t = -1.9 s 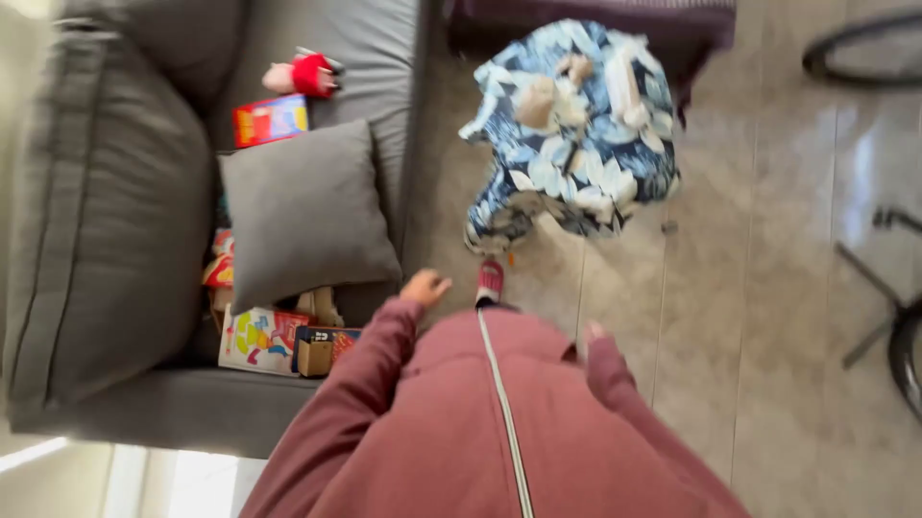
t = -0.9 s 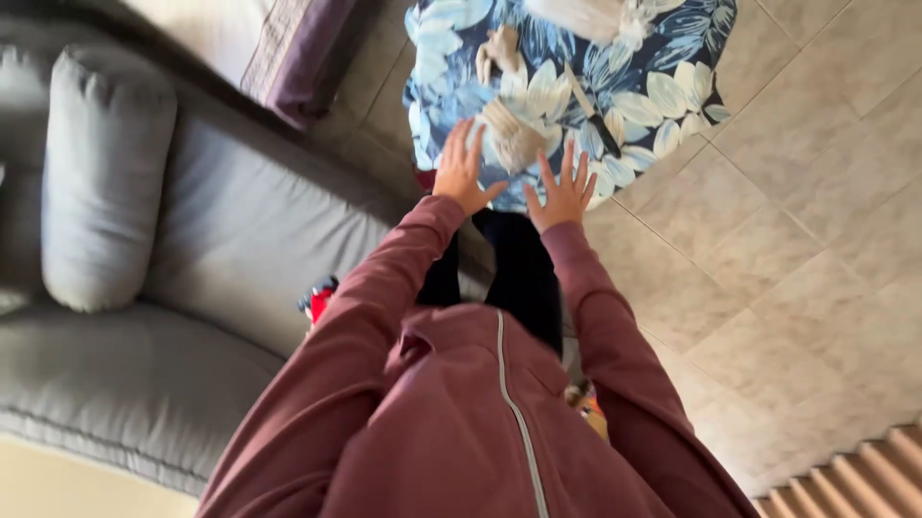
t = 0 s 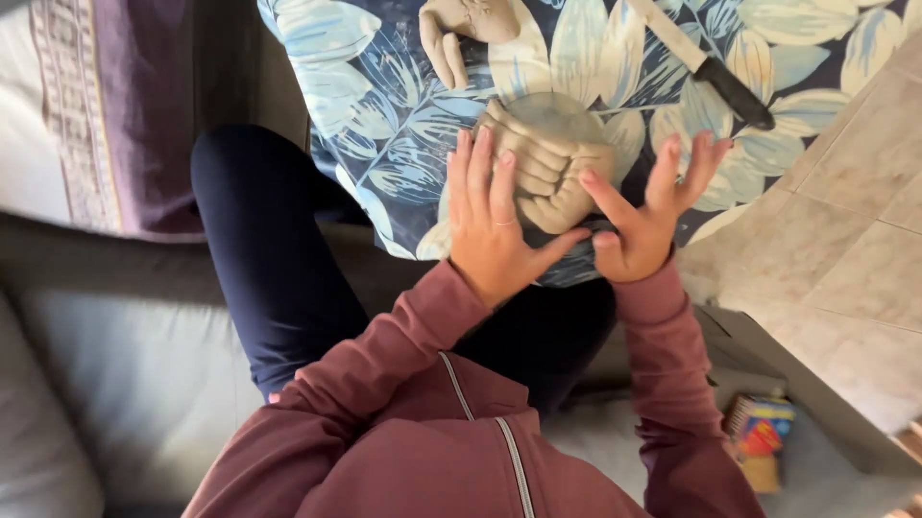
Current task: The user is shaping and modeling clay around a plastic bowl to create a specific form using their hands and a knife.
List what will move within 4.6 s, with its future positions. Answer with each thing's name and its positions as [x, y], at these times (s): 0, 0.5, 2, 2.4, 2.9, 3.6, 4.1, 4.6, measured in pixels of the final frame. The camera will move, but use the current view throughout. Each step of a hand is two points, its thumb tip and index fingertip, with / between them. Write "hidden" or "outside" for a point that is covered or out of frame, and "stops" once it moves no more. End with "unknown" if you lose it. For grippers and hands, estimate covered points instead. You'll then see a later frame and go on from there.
small table with blue floral cloth: [576, 50] [576, 50] [555, 116] [561, 141] [508, 207] [490, 188] stops
clear plastic bowl with clay: [545, 158] [564, 152] [575, 332] [575, 332] [575, 332] [575, 332] [492, 332] [500, 338]
left hand: [595, 229]/[511, 149] [594, 233]/[553, 154] [343, 82]/[340, 68] [328, 143]/[332, 127] [277, 238]/[294, 218] [534, 388]/[478, 259] [538, 362]/[489, 266] [527, 378]/[491, 274]
right hand: [582, 244]/[563, 176] [644, 195]/[607, 145] [749, 196]/[764, 196] [760, 219]/[783, 217] [686, 298]/[723, 280] [583, 405]/[517, 323] [534, 380]/[505, 304] [541, 390]/[503, 305]

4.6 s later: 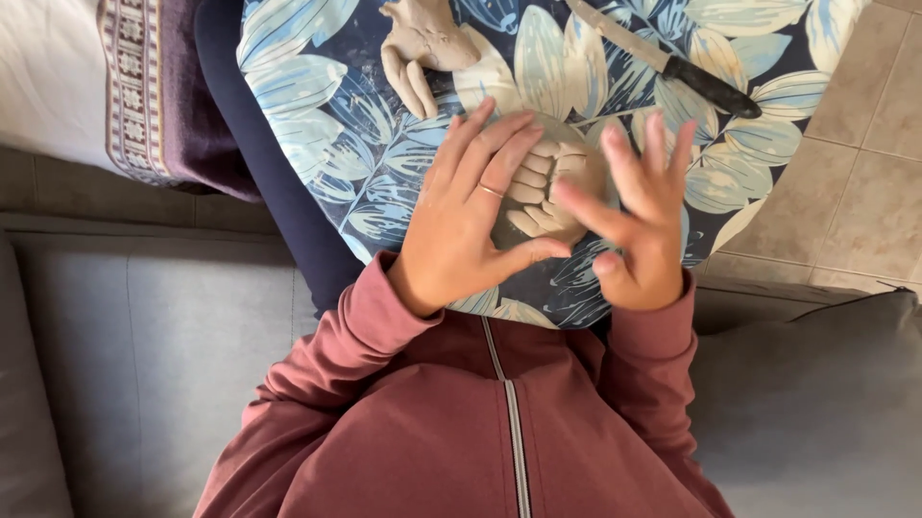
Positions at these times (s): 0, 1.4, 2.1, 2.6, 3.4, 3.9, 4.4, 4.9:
clear plastic bowl with clay: [545, 184] [573, 190] [582, 195] [582, 208] [596, 192] [578, 270] [561, 264] [559, 268]
left hand: [576, 253]/[533, 127] [571, 261]/[536, 135] [545, 267]/[515, 119] [531, 256]/[548, 107] [567, 185]/[587, 94] [514, 196]/[536, 152] [502, 206]/[517, 169] [516, 184]/[485, 73]
right hand: [593, 258]/[549, 177] [554, 289]/[612, 192] [551, 261]/[677, 174] [537, 264]/[680, 110] [591, 129]/[617, 97] [574, 209]/[617, 77] [570, 201]/[586, 118] [573, 193]/[569, 149]

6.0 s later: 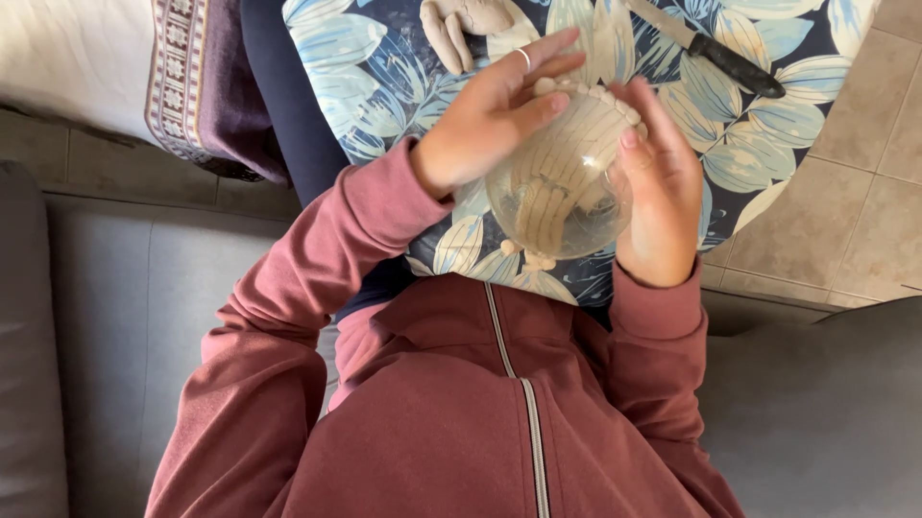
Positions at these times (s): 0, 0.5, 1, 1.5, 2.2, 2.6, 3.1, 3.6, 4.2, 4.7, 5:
clear plastic bowl with clay: [562, 173] [559, 170] [595, 91] [545, 177] [581, 197] [574, 190] [567, 192] [571, 194] [568, 194] stops
left hand: [560, 105]/[578, 25] [552, 102]/[577, 87] [575, 69]/outside [509, 279]/[516, 109] [590, 304]/[633, 196] [605, 281]/[622, 181] [581, 254]/[599, 164] [586, 259]/[564, 144] [589, 249]/[552, 145] [583, 255]/[549, 145] [582, 255]/[546, 147]
right hand: [620, 143]/[639, 77] [608, 147]/[613, 104] [650, 57]/[670, 23] [495, 242]/[482, 228] [610, 220]/[623, 169] [606, 235]/[641, 162] [596, 225]/[620, 170] [617, 219]/[629, 168] [593, 243]/[583, 184] [621, 208]/[617, 158] [656, 219]/[649, 150]

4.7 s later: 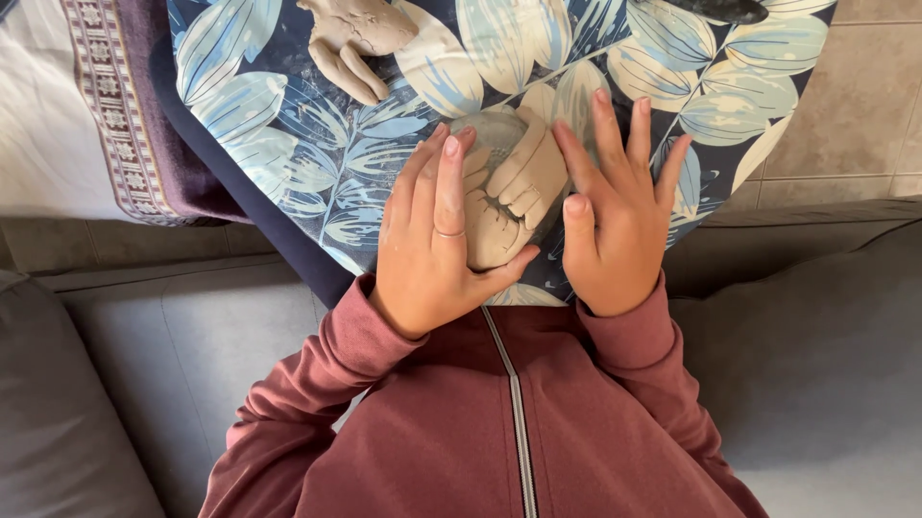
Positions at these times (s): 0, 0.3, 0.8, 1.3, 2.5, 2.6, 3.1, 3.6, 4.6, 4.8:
left hand: [538, 238]/[456, 143] [537, 240]/[453, 146] [541, 247]/[436, 153] [541, 243]/[435, 154] [541, 239]/[436, 147] [541, 242]/[439, 145] [539, 235]/[427, 148] [539, 243]/[441, 150] stops
right hand: [559, 191]/[552, 125] [595, 200]/[585, 110] [568, 205]/[561, 120] [579, 216]/[550, 132] [590, 231]/[567, 123] [562, 232]/[542, 135] [548, 281]/[490, 215] [564, 206]/[527, 136] [525, 257]/[486, 189] [587, 228]/[532, 140]

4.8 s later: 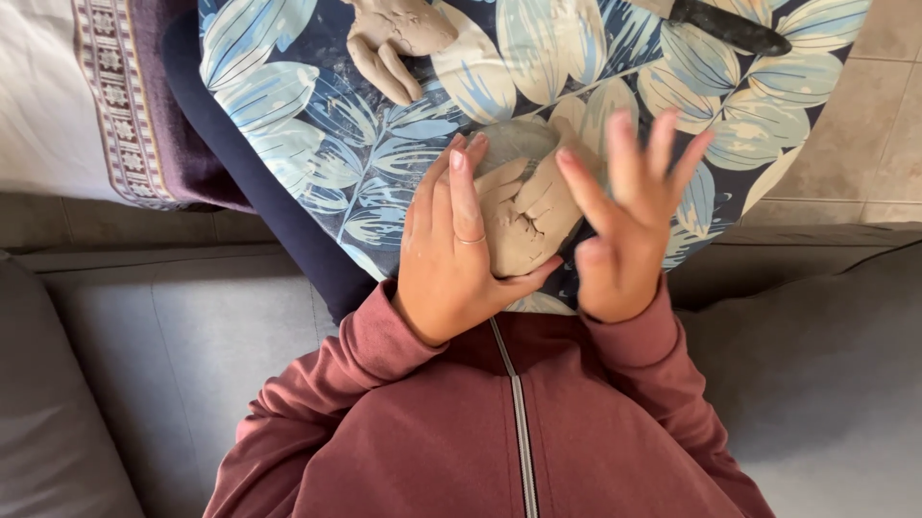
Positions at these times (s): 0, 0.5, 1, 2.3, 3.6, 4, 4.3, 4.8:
clear plastic bowl with clay: [519, 194] [520, 194] [530, 189] [531, 195] [535, 198] [536, 193] [522, 214] [499, 245]
left hand: [558, 246]/[461, 152] [558, 243]/[457, 149] [556, 270]/[496, 167] [550, 258]/[482, 166] [541, 257]/[494, 149] [527, 249]/[507, 182] [505, 330]/[475, 74] [522, 262]/[497, 234]
right hand: [602, 242]/[548, 151] [595, 255]/[547, 165] [517, 282]/[498, 225] [618, 213]/[609, 127] [541, 277]/[548, 92] [522, 268]/[596, 125] [520, 254]/[556, 282] [554, 295]/[531, 209]

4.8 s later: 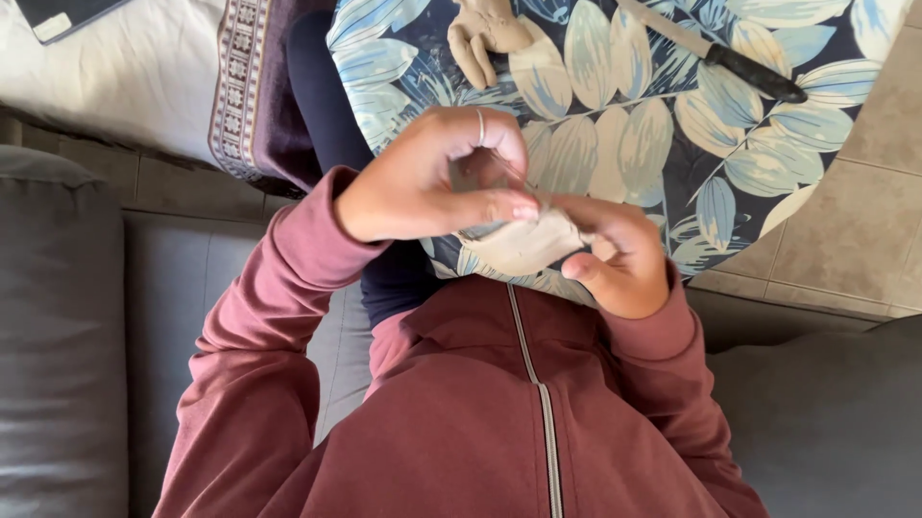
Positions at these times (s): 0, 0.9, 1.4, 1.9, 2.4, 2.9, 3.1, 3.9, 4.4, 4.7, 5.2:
clear plastic bowl with clay: [516, 213] [518, 213] [534, 198] [528, 189] [524, 191] [526, 191] [520, 204] [560, 196] [566, 186] stops
black-handled knife: [710, 52] [710, 52] [710, 52] [710, 52] [710, 52] [710, 52] [710, 52] [682, 89] [711, 211] [677, 226] [682, 227]
left hand: [533, 218]/[515, 192] [539, 217]/[520, 202] [550, 156]/[511, 178] [547, 136]/[511, 152] [541, 128]/[510, 158] [541, 146]/[507, 164] [526, 171]/[478, 199] [561, 228]/[516, 222] [558, 124]/[505, 162] [555, 113]/[516, 158] [555, 118]/[532, 157]
right hand: [558, 269]/[549, 198] [562, 218]/[559, 234] [544, 285]/[525, 212] [587, 229]/[559, 154] [574, 264]/[545, 160] [595, 232]/[551, 155] [636, 256]/[607, 136] [704, 110]/[693, 77] [738, 211]/[729, 206] [702, 237]/[681, 214] [708, 238]/[682, 214]

